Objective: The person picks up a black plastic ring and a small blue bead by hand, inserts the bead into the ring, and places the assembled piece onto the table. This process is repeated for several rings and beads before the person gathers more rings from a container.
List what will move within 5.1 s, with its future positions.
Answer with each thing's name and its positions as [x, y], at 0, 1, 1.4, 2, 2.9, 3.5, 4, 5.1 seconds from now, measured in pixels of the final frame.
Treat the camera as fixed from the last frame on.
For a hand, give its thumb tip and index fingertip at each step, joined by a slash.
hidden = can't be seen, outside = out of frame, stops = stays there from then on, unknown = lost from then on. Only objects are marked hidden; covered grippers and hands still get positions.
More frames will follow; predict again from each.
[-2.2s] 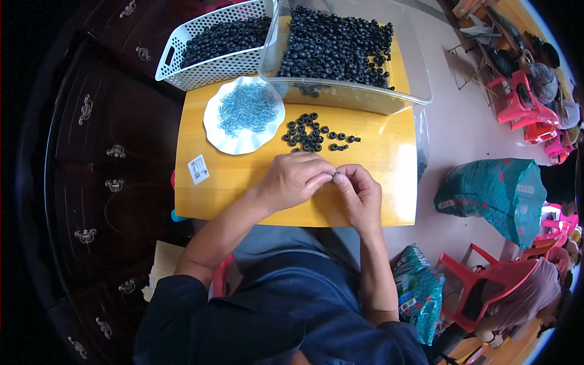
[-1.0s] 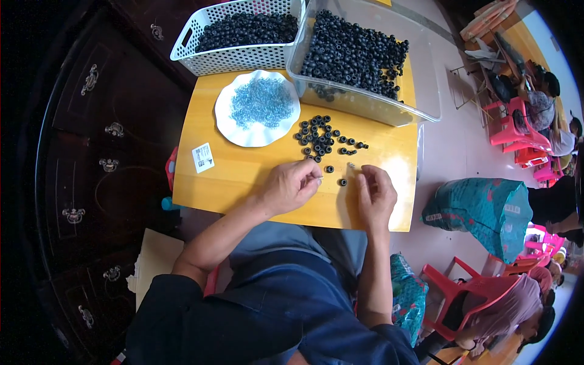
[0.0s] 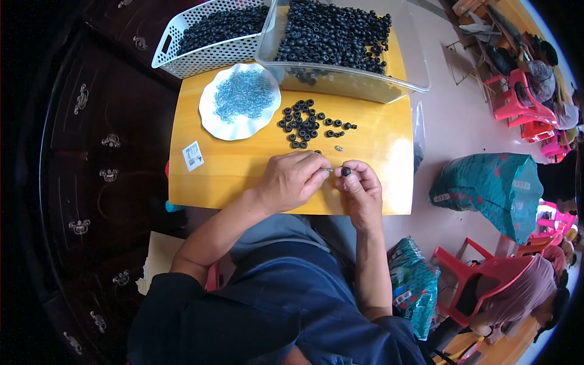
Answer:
black plastic ring: [346, 172] [345, 172] [341, 173] [330, 178] [349, 178] [357, 172] stops
small black plastic plug: [337, 135] [337, 135] [337, 135] [337, 135] [337, 135] [341, 152] [345, 167] [349, 173]
left hand: [324, 172]/[322, 169] [333, 173]/[331, 170] [332, 174]/[331, 170] [320, 179]/[323, 175] [332, 149]/[332, 140] [331, 135]/[330, 133] [338, 169]/[340, 162] [340, 174]/[345, 169]
right hand: [348, 176]/[345, 165] [345, 177]/[348, 165] [339, 179]/[342, 167] [330, 182]/[335, 173] [354, 180]/[351, 171] [361, 172]/[357, 166] [356, 174]/[354, 166] [357, 177]/[354, 167]

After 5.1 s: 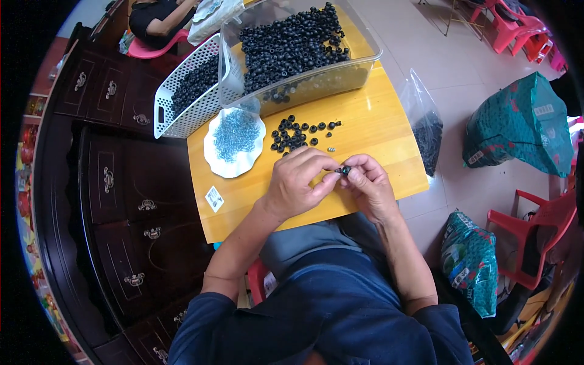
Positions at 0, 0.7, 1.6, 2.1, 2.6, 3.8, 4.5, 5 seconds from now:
black plastic ring: [345, 171] [343, 173] [343, 189] [342, 190] [341, 191] [301, 178] hidden hidden
left hand: [333, 175]/[332, 168] [333, 179]/[333, 172] [338, 198]/[348, 184] [341, 197]/[344, 187] [341, 199]/[339, 189] [300, 187]/[301, 177] [252, 140]/[254, 133] [318, 145]/[318, 141]
right hand: [352, 171]/[347, 163] [350, 172]/[347, 166] [345, 187]/[352, 179] [344, 189]/[355, 179] [346, 189]/[354, 178] [338, 183]/[340, 178] stops

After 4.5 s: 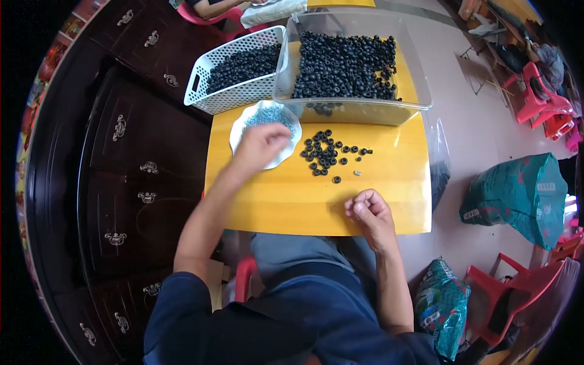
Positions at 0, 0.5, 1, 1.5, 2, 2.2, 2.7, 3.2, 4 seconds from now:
black plastic ring: [343, 161] [348, 171] [353, 182] [371, 198] hidden hidden hidden hidden hidden
small bluish metal spring: [357, 172] [357, 172] [357, 172] [357, 172] [359, 182] [360, 186] [348, 204] hidden hidden
left hand: [286, 141]/[290, 135] [345, 166]/[346, 162] [350, 185]/[352, 178] [355, 183]/[362, 173] [353, 178]/[349, 178] [355, 189]/[351, 185] [344, 213]/[344, 206] [322, 223]/[319, 218] [323, 223]/[321, 220]
right hand: [357, 204]/[358, 203] [357, 205]/[357, 204] [365, 199]/[360, 198] [377, 195]/[369, 191] [375, 193]/[369, 191] [373, 195]/[367, 192] [353, 202]/[345, 207] [336, 212]/[332, 214] [336, 218]/[335, 221]

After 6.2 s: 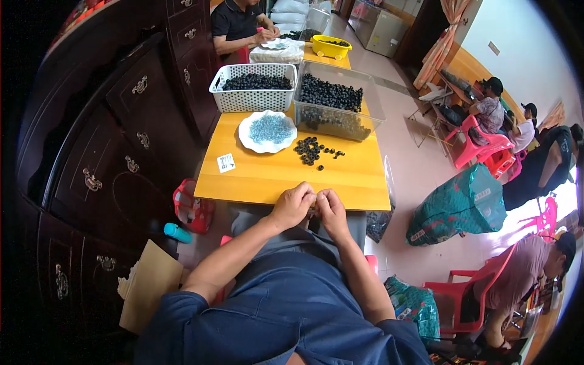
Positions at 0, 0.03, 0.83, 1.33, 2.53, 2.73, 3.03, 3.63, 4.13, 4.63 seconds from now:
small bluish metal spring: hidden hidden hidden hidden [314, 196] [319, 187] [325, 179] [327, 173] [322, 178] [323, 179]
left hand: [312, 195]/[308, 197] [313, 195]/[309, 196] [311, 196]/[309, 198] [312, 202]/[310, 199] [313, 196]/[310, 197] [317, 186]/[314, 187] [325, 180]/[324, 181] [326, 175]/[322, 181] [319, 177]/[317, 182] [321, 181]/[317, 183]
right hand: [320, 197]/[318, 200] [320, 197]/[317, 200] [319, 196]/[317, 200] [318, 197]/[315, 203] [318, 196]/[316, 200] [322, 186]/[322, 190] [330, 179]/[328, 184] [330, 173]/[329, 176] [329, 165]/[331, 163] [338, 173]/[338, 175]

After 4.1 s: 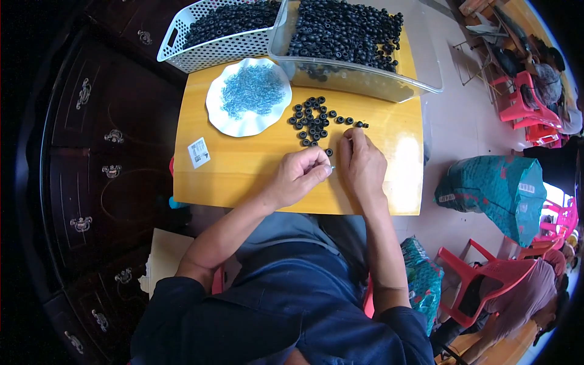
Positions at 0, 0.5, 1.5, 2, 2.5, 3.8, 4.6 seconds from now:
small bluish metal spring: [332, 168] [334, 172] [334, 178] [330, 183] [330, 184] [357, 178] hidden
left hand: [328, 168]/[326, 173] [331, 175]/[325, 177] [330, 178]/[328, 186] [326, 183]/[321, 187] [327, 183]/[321, 187] [352, 179]/[345, 179] [351, 181]/[343, 178]
right hand: [346, 141]/[351, 137] [358, 158]/[359, 159] [348, 164]/[352, 166] [340, 132]/[345, 133] [342, 136]/[346, 135] [369, 175]/[365, 167] [357, 179]/[352, 171]

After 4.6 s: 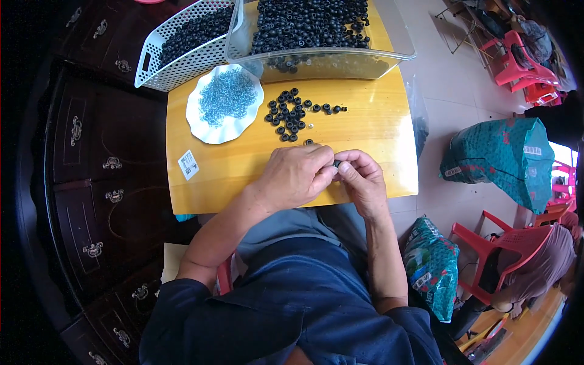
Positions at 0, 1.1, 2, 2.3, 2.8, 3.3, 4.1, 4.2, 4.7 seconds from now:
black plastic ring: [338, 163] [360, 155] [361, 155] [359, 155] [355, 158] [352, 159] [348, 170] [347, 173] [338, 178]
small black plastic plug: [328, 112] hidden [338, 144] [339, 149] [343, 155] [348, 159] [346, 170] hidden hidden
left hand: [332, 169]/[323, 167] [325, 118]/[327, 113] [337, 151]/[338, 143] [338, 153]/[338, 145] [337, 157]/[336, 151] [347, 165]/[340, 157] [346, 179]/[342, 167] [346, 182]/[347, 165] [338, 192]/[339, 174]
right hand: [342, 166]/[336, 158] [369, 157]/[358, 147] [370, 156]/[360, 148] [369, 156]/[358, 149] [365, 157]/[356, 150] [362, 158]/[353, 152] [355, 168]/[350, 158] [354, 171]/[351, 159] [344, 176]/[348, 166]

